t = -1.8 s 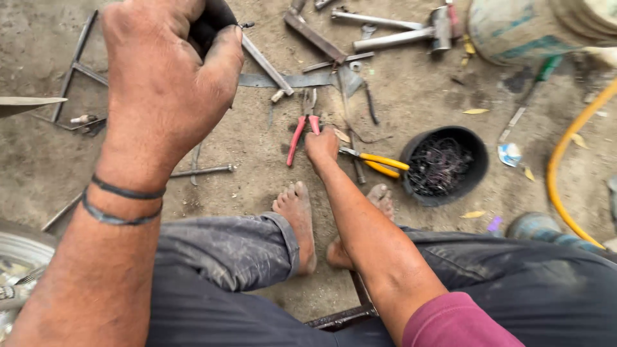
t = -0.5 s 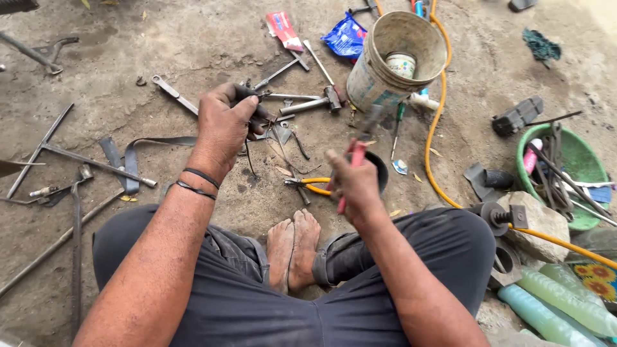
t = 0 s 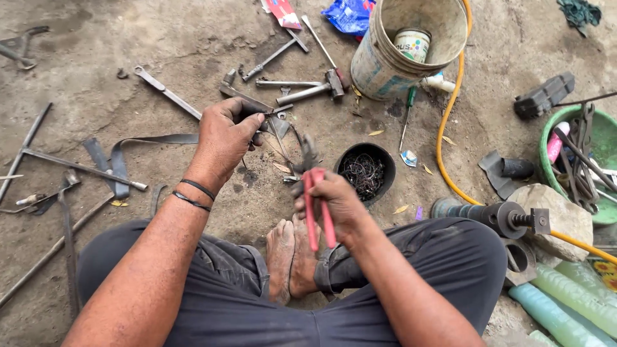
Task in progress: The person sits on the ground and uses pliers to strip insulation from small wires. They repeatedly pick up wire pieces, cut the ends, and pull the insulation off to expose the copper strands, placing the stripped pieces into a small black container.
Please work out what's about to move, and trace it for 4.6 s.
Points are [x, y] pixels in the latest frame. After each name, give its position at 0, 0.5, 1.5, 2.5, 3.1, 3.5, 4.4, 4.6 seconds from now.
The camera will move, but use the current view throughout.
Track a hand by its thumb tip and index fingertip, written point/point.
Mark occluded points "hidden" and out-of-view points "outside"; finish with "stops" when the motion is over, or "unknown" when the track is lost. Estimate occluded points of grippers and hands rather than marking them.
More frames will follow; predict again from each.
red-handled pliers: [313, 179] [288, 170] [297, 160] [291, 158] [289, 160] [288, 162] [305, 154] [294, 161]
long thin copper wire: [244, 162] [279, 119] [291, 131] [281, 125] [276, 112] stops
left hand: [261, 116]/[264, 116] [275, 121]/[272, 118] [291, 134]/[294, 124] [285, 129]/[280, 121] [273, 113]/[272, 110] stops
right hand: [313, 183]/[301, 165] [280, 200]/[271, 189] [279, 176]/[282, 188] [278, 177]/[276, 180] [279, 183]/[272, 181] [279, 186]/[271, 180] [292, 173]/[288, 176] [290, 183]/[280, 176]

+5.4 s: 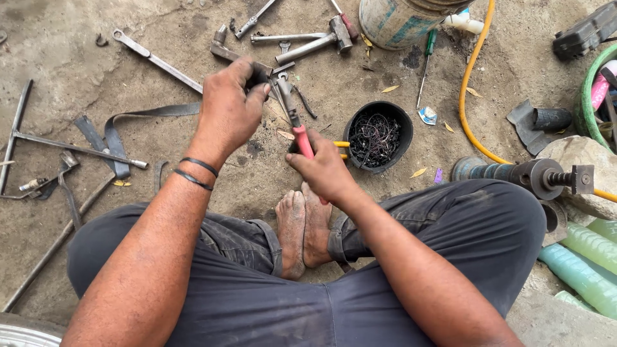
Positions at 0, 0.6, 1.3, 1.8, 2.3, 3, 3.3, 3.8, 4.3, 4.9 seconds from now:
red-handled pliers: [299, 132] [315, 138] [304, 169] [302, 174] [302, 174] [304, 179] [306, 178] stops
long thin copper wire: [271, 82] [251, 85] [220, 160] [190, 153] [164, 147] [208, 150] stops
left hand: [264, 85]/[262, 82] [248, 86]/[241, 86] [233, 91]/[239, 90] [207, 122]/[212, 111] [210, 145]/[211, 140] [252, 142]/[255, 140] [266, 147]/[264, 144] [267, 140]/[266, 138] [271, 140]/[270, 133] [259, 140]/[259, 128]
right hand: [290, 159]/[300, 154] [312, 164]/[316, 163] [308, 187]/[316, 186] [307, 188]/[313, 185] [307, 188]/[314, 185] [307, 191]/[317, 188] [310, 192]/[318, 190] [310, 191]/[320, 187] [310, 188]/[320, 188] [308, 183]/[321, 190]

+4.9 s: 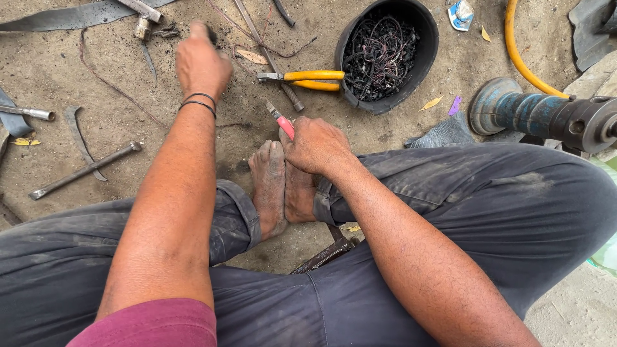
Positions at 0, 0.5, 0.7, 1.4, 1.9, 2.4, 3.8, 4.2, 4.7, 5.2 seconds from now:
red-handled pliers: [284, 124] [285, 124] [283, 124] [283, 132] [279, 128] [276, 126] [299, 52] [239, 94] [245, 84] [242, 87]
thin dark partly insulated wire: [264, 46] [264, 46] [264, 46] [264, 46] [264, 46] [282, 42] [199, 173] [186, 170] [141, 165] [159, 154]
left hand: [212, 60]/[209, 41] [242, 65]/[234, 53] [232, 63]/[229, 53] [289, 38]/[292, 31] [282, 53]/[287, 51] [271, 50]/[275, 46] [197, 15]/[201, 16] [196, 16]/[206, 22] [194, 18]/[192, 28] [202, 23]/[209, 23]
right hand: [283, 136]/[300, 141] [282, 134]/[300, 140] [282, 135]/[300, 141] [291, 151]/[299, 137] [284, 145]/[294, 138] [285, 147]/[291, 133] [282, 111]/[282, 111] [238, 140]/[229, 115] [239, 126]/[235, 113] [237, 121]/[239, 125]

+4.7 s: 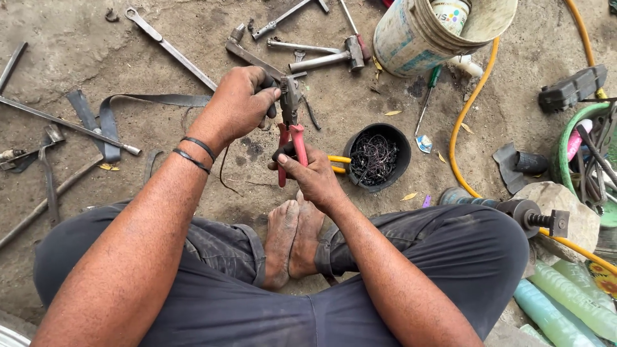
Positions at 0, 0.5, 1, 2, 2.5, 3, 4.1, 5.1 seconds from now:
red-handled pliers: [291, 133] [291, 132] [290, 131] [296, 134] [284, 162] [294, 191] [290, 185] [290, 185]
thin dark partly insulated wire: [224, 162] [236, 157] [222, 168] [246, 160] [231, 148] [247, 134] [266, 70] [293, 103]
left hand: [276, 92]/[271, 98] [280, 95]/[281, 97] [275, 105]/[271, 108] [274, 100]/[272, 94] [262, 79]/[252, 72] [272, 78]/[268, 81] [203, 30]/[182, 11] [268, 107]/[262, 110]
right hand: [282, 158]/[278, 153] [284, 151]/[281, 158] [273, 153]/[282, 153] [276, 156]/[283, 160] [284, 184]/[293, 181] [297, 199]/[301, 184] [304, 125]/[295, 122] [306, 113]/[307, 115]

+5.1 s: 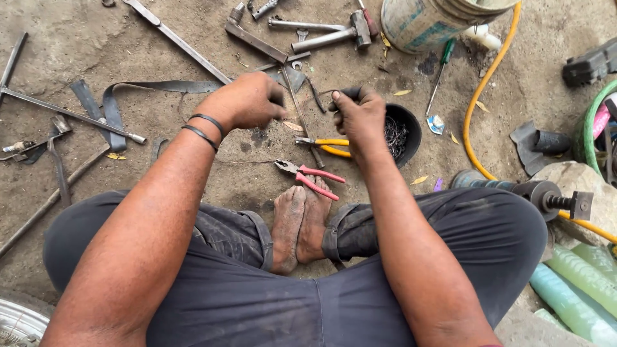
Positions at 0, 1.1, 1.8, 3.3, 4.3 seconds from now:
thin dark partly insulated wire: [313, 94] [312, 80] [297, 91] [288, 85] [286, 100]
left hand: [287, 98]/[281, 102] [262, 65]/[254, 63] [265, 60]/[258, 67] [273, 63]/[264, 74] [266, 70]/[261, 89]
right hand: [324, 106]/[325, 107] [332, 99]/[332, 106] [316, 133]/[328, 132] [301, 109]/[316, 117] [291, 127]/[287, 120]

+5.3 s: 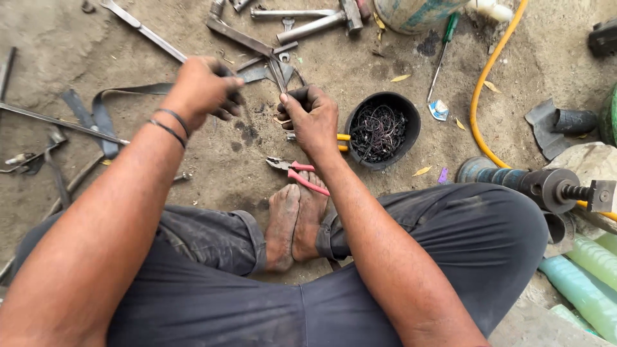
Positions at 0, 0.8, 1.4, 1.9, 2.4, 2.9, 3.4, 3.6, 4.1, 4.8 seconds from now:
long thin copper wire: hidden hidden hidden hidden hidden hidden [309, 108] [307, 108] [312, 89] [306, 83]
thin dark partly insulated wire: [275, 87] [278, 94] hidden hidden outside [297, 100] [310, 101] [308, 102] [314, 83] [308, 81]
left hand: [241, 84]/[236, 88] [280, 90]/[268, 81] [214, 36]/[209, 40] [171, 9]/[176, 22] [211, 17]/[221, 29] [298, 102]/[304, 110] [299, 106]/[303, 103] [297, 116]/[289, 110] [283, 94]/[284, 97] [292, 87]/[293, 91]
right hand: [284, 99]/[286, 102] [288, 104]/[286, 103] [344, 71]/[344, 72] [289, 125]/[296, 117] [306, 65]/[308, 70] [300, 104]/[314, 112] [313, 113]/[313, 107] [317, 111]/[317, 111] [339, 93]/[335, 84] [322, 91]/[323, 83]

